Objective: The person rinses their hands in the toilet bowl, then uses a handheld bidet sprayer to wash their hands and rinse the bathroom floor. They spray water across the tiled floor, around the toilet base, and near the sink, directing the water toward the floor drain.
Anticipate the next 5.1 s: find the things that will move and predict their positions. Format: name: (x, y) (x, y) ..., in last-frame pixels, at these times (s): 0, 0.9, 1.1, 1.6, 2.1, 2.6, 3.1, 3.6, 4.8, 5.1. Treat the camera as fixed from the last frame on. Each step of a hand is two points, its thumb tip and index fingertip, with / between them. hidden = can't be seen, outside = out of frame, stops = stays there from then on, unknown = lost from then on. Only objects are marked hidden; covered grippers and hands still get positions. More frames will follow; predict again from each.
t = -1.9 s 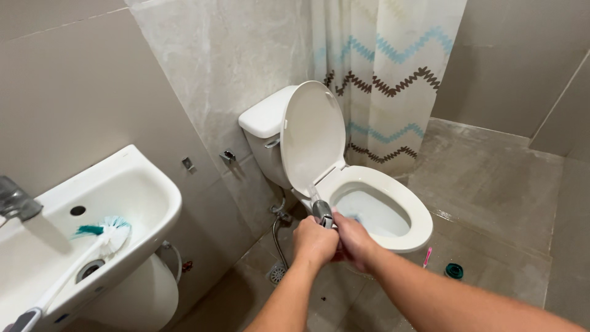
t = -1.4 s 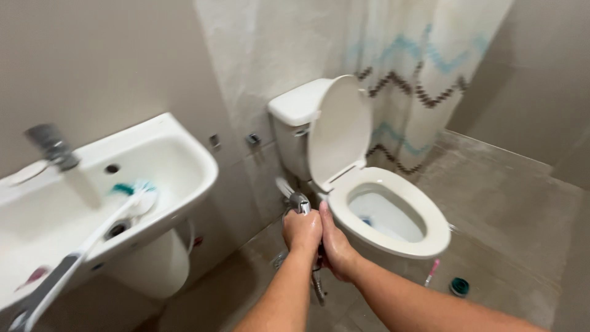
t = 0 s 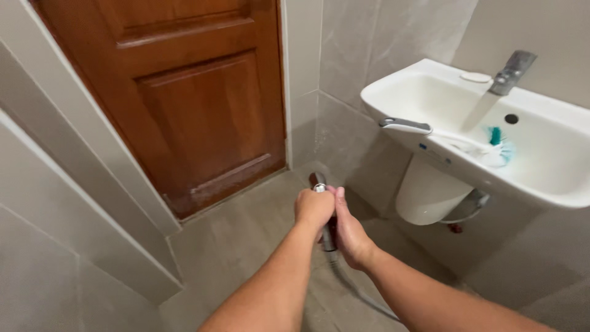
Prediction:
chrome handheld bidet sprayer with hose: (322, 197) (350, 230) (355, 227) (375, 213) (399, 201) (404, 183) (368, 188) (335, 189) (324, 239) (313, 239)
left hand: (329, 190)/(326, 200) (323, 192)/(334, 199) (325, 195)/(333, 199) (341, 197)/(347, 196) (345, 201)/(346, 198) (324, 212)/(324, 213) (286, 223)/(286, 224) (253, 248)/(255, 245) (153, 303)/(142, 299) (156, 298)/(142, 287)
right hand: (339, 190)/(315, 196) (343, 235)/(348, 245) (346, 231)/(350, 240) (378, 202)/(373, 226) (405, 189)/(394, 207) (413, 168)/(396, 185) (370, 175)/(354, 195) (339, 171)/(321, 195) (332, 218)/(308, 252) (319, 223)/(304, 251)

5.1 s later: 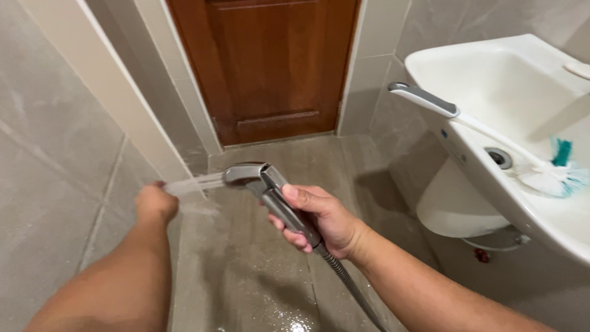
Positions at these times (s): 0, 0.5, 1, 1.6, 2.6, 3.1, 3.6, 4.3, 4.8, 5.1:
chrome handheld bidet sprayer with hose: (280, 198) (267, 203) (271, 204) (266, 205) (263, 206) (252, 207) (270, 205) (309, 182) (336, 166) (331, 168)
left hand: (168, 199)/(162, 186) (207, 192)/(202, 182) (244, 204)/(245, 191) (238, 184)/(255, 195) (277, 202)/(283, 216) (272, 214)/(279, 215) (290, 213)/(292, 215) (323, 196)/(326, 198) (335, 177)/(324, 160) (329, 171)/(319, 162)
right hand: (291, 184)/(270, 206) (268, 198)/(270, 214) (272, 198)/(275, 214) (262, 207)/(265, 221) (266, 216)/(263, 224) (256, 223)/(252, 217) (275, 223)/(270, 219) (305, 201)/(306, 190) (319, 184)/(325, 181) (317, 185)/(320, 182)

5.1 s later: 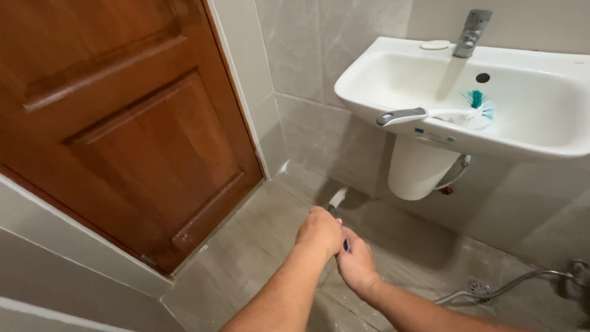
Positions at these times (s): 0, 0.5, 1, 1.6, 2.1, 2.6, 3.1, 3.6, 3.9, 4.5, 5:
chrome handheld bidet sprayer with hose: (334, 216) (292, 200) (277, 232) (292, 211) (339, 211) (368, 222) (455, 238) (588, 282) (489, 273) (407, 318) outside
left hand: (337, 220)/(317, 218) (297, 202)/(281, 206) (287, 237)/(270, 241) (298, 217)/(282, 219) (340, 222)/(323, 214) (370, 232)/(353, 226) (463, 260)/(438, 240) outside/(555, 271) (507, 296)/(471, 275) (422, 325)/outside outside
right hand: (334, 239)/(331, 234) (294, 219)/(294, 211) (285, 259)/(282, 242) (296, 235)/(298, 221) (331, 240)/(337, 223) (361, 252)/(363, 237) (444, 272)/(448, 259) (556, 303)/(560, 295) (483, 311)/(475, 293) outside outside

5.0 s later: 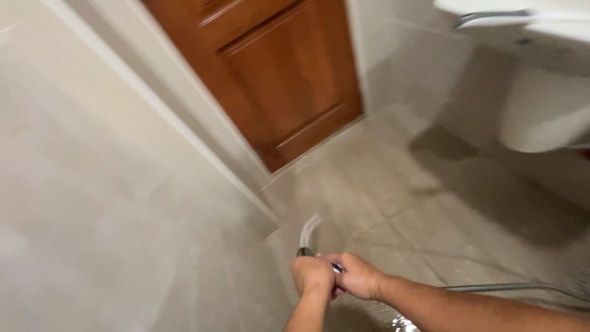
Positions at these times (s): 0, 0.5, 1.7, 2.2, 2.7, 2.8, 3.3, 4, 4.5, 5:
chrome handheld bidet sprayer with hose: (309, 256) (299, 250) (346, 237) (367, 203) (353, 212) (352, 235) (367, 229) (394, 169) (362, 106) (393, 98)
left hand: (319, 252)/(313, 267) (309, 252)/(294, 262) (360, 239)/(340, 245) (374, 206)/(354, 207) (365, 220)/(354, 222) (354, 228)/(350, 235) (370, 228)/(367, 235) (395, 173)/(386, 174) (370, 115)/(355, 113) (394, 102)/(383, 101)
right hand: (322, 271)/(313, 269) (315, 274)/(305, 261) (359, 262)/(349, 253) (373, 218)/(370, 216) (357, 239)/(355, 232) (351, 248)/(344, 249) (364, 248)/(365, 244) (382, 183)/(383, 186) (367, 130)/(365, 128) (380, 105)/(389, 106)

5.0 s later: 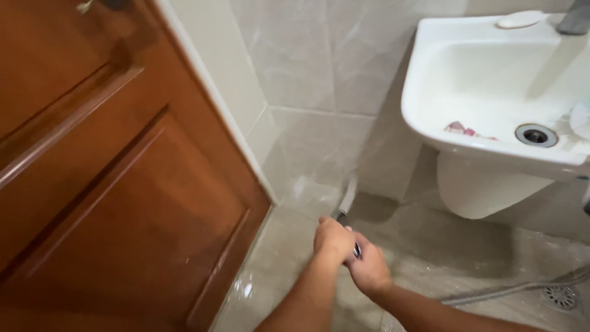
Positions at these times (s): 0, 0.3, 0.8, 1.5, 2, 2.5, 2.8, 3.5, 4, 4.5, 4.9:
chrome handheld bidet sprayer with hose: (344, 224) (363, 212) (399, 215) outside outside (324, 297) (327, 284) (312, 243) (328, 273) (352, 282) (357, 270)
left hand: (349, 230)/(329, 227) (365, 220)/(353, 215) (402, 230)/(395, 219) outside outside (326, 287)/(329, 301) (327, 266)/(328, 283) (317, 232)/(314, 245) (332, 258)/(331, 273) (352, 267)/(359, 282) (360, 255)/(361, 267)
right hand: (340, 248)/(345, 236) (357, 228)/(362, 227) (389, 233)/(387, 232) outside outside outside outside outside outside outside outside

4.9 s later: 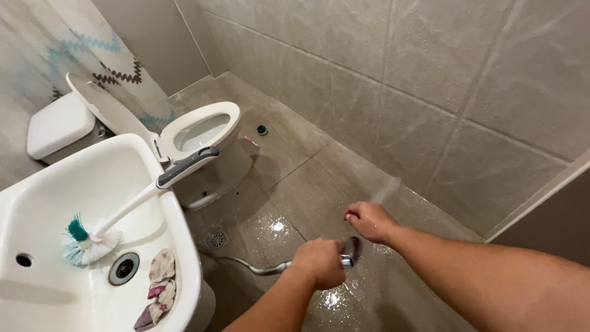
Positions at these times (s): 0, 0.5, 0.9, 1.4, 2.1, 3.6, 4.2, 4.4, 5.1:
chrome handheld bidet sprayer with hose: (341, 259) (332, 295) (315, 297) (306, 224) (294, 206) (283, 261) (295, 218) (299, 212) (280, 216)
left hand: (331, 268)/(335, 263) (323, 306)/(324, 298) (311, 309)/(310, 303) (314, 236)/(305, 232) (299, 214)/(292, 216) (291, 268)/(283, 268) (293, 228)/(286, 223) (300, 224)/(293, 217) (285, 228)/(277, 226)
right hand: (348, 216)/(347, 216) (325, 236)/(324, 236) (314, 251)/(312, 250) (337, 230)/(334, 230) (333, 219)/(331, 221) (341, 223)/(339, 226) (342, 223)/(339, 226) (343, 223)/(340, 226) (337, 222)/(334, 226)

